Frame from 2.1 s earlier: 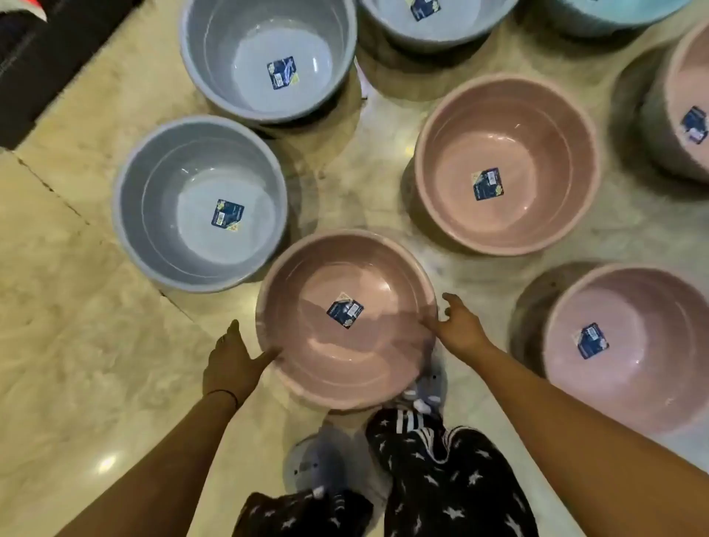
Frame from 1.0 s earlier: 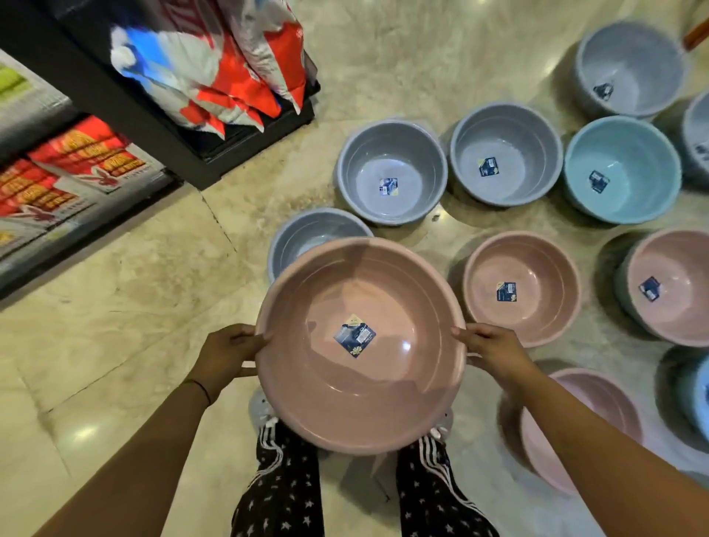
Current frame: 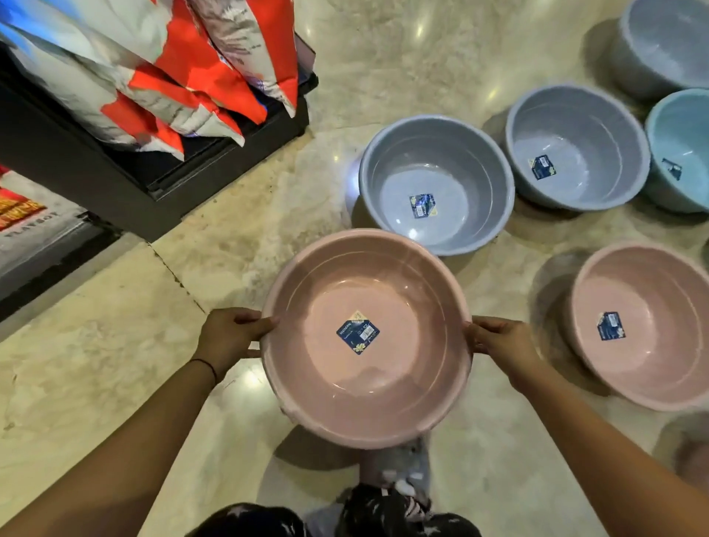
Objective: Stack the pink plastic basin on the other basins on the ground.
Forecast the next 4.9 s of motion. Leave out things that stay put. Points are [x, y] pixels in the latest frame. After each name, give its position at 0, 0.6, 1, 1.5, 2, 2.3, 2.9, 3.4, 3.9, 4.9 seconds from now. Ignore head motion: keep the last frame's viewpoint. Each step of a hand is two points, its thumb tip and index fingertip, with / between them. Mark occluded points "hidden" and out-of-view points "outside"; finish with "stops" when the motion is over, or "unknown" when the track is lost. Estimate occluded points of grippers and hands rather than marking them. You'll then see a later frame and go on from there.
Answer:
pink plastic basin: [366, 338] [363, 337] [373, 322] [488, 296] [635, 233] [561, 168] [469, 137] [434, 187] [431, 191] [652, 117]
left hand: [275, 322]/[270, 321] [285, 311]/[289, 311] [290, 297]/[289, 296] [319, 219]/[321, 209] [389, 100]/[379, 93] [364, 74]/[367, 57] [384, 81]/[379, 70] [372, 138]/[370, 134] [374, 147]/[372, 154] outside
right hand: [465, 326]/[459, 319] [446, 330]/[439, 325] [469, 323]/[462, 318] [663, 308]/[640, 300] outside outside [562, 167]/[558, 162] [506, 195]/[507, 196] [507, 197]/[497, 206] outside

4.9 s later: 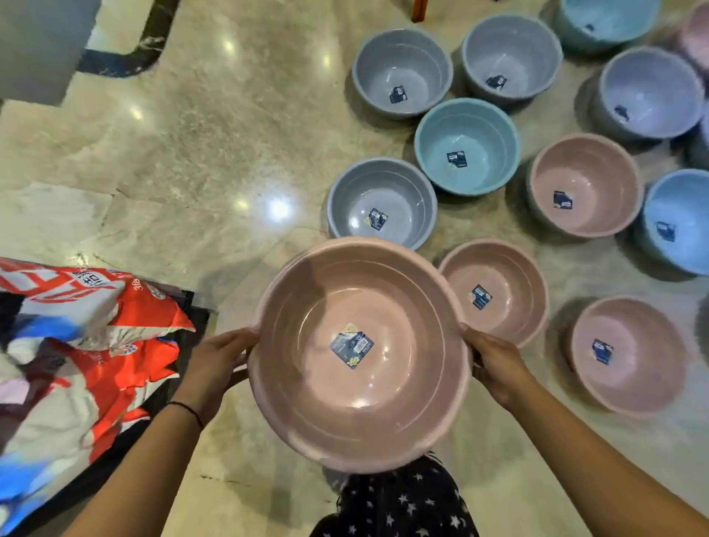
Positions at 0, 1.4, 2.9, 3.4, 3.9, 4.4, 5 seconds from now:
pink plastic basin: [359, 354] [529, 312] [512, 302] [605, 335] [663, 370] [641, 365] [627, 361]
left hand: [259, 331]/[265, 331] [465, 282]/[466, 284] [460, 263]/[461, 266] [566, 273]/[562, 272] [641, 304]/[638, 309] [630, 313]/[614, 316] [602, 309]/[601, 292]
right hand: [459, 326]/[452, 330] [602, 319]/[592, 319] [579, 317]/[572, 319] [686, 383]/[677, 378] outside [695, 409]/[685, 406] [675, 407]/[686, 400]

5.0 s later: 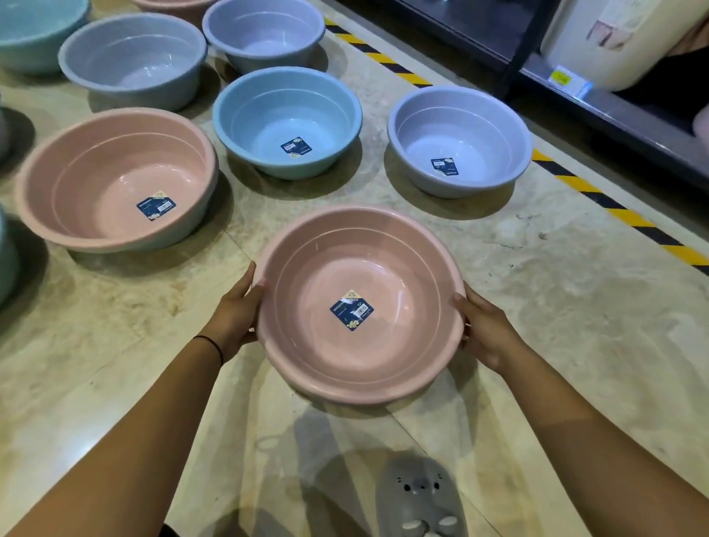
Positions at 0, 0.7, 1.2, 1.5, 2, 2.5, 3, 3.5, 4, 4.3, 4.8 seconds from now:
pink plastic basin: [359, 304] [190, 370] outside outside outside outside outside outside hidden hidden outside
left hand: [264, 281]/[251, 260] [30, 398]/[57, 395] outside outside outside outside outside outside unknown
right hand: [452, 297]/[449, 278] [316, 305]/[309, 309] outside outside outside outside outside outside outside outside outside

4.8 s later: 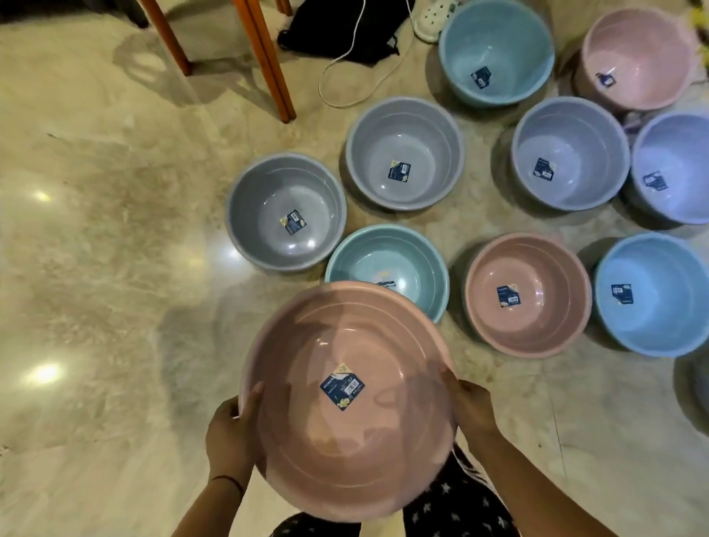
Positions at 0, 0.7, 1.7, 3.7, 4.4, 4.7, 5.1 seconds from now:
pink plastic basin: [348, 400] [383, 283] [385, 297] [287, 209] [290, 226] [312, 264] [341, 268]
grey-blue plastic basin: [286, 211] [286, 211] [286, 211] [286, 211] [313, 281] hidden hidden
left hand: [255, 383]/[255, 412] [328, 282]/[321, 304] [331, 280]/[325, 293] [228, 218]/[230, 222] [245, 256]/[239, 246] [260, 274]/[269, 277] [290, 256]/[290, 255]
right hand: [439, 365]/[440, 403] [445, 263]/[448, 286] [439, 278]/[432, 280] [345, 178]/[344, 186] [343, 210]/[337, 219] [370, 259]/[366, 258] [396, 269]/[394, 267]

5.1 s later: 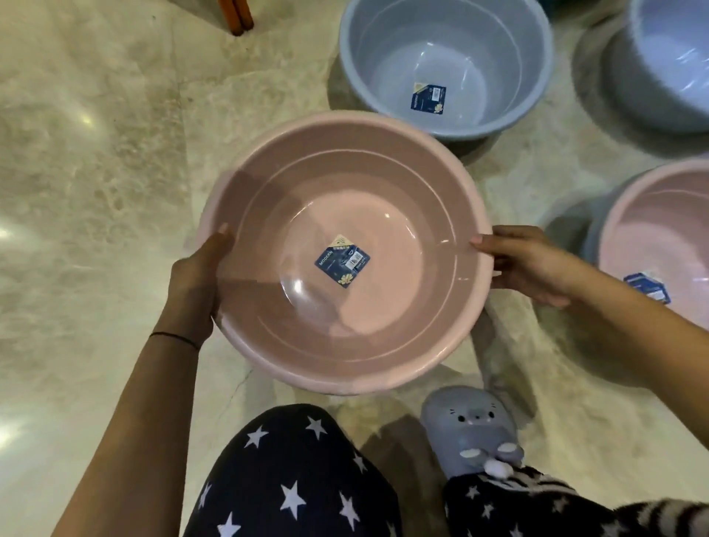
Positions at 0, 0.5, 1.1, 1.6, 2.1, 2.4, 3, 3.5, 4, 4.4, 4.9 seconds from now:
pink plastic basin: [347, 251] [572, 231] outside outside outside outside outside outside outside outside outside
right hand: [471, 241]/[457, 242] outside outside outside outside outside outside unknown

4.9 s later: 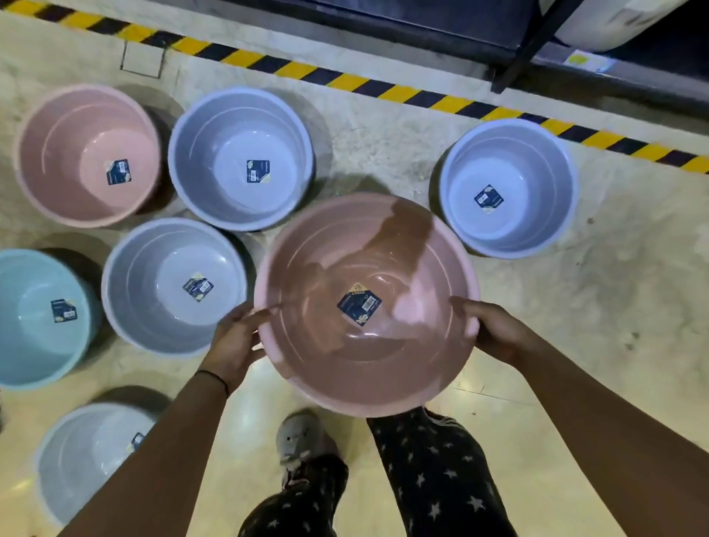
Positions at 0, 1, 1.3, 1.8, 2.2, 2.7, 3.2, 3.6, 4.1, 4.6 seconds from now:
pink plastic basin: [367, 304] [364, 275] [363, 274] [364, 276] [381, 272] [502, 217] [528, 195] [518, 195] [490, 215] [422, 246]
lavender plastic basin: [508, 188] [508, 188] [508, 188] [508, 188] [508, 188] [508, 188] [508, 188] [468, 254] hidden hidden
left hand: [274, 317]/[279, 303] [316, 264]/[318, 263] [313, 257]/[317, 261] [300, 249]/[309, 258] [311, 239]/[318, 231] [432, 177]/[425, 177] [475, 147]/[481, 163] [473, 158]/[470, 176] [438, 183]/[431, 197] [356, 222]/[358, 224]
right hand: [454, 310]/[440, 307] [427, 282]/[417, 277] [430, 275]/[422, 273] [423, 283]/[417, 278] [452, 283]/[444, 281] [590, 240]/[580, 220] [594, 213]/[580, 211] [570, 219]/[556, 218] [549, 236]/[533, 234] [498, 256]/[479, 259]

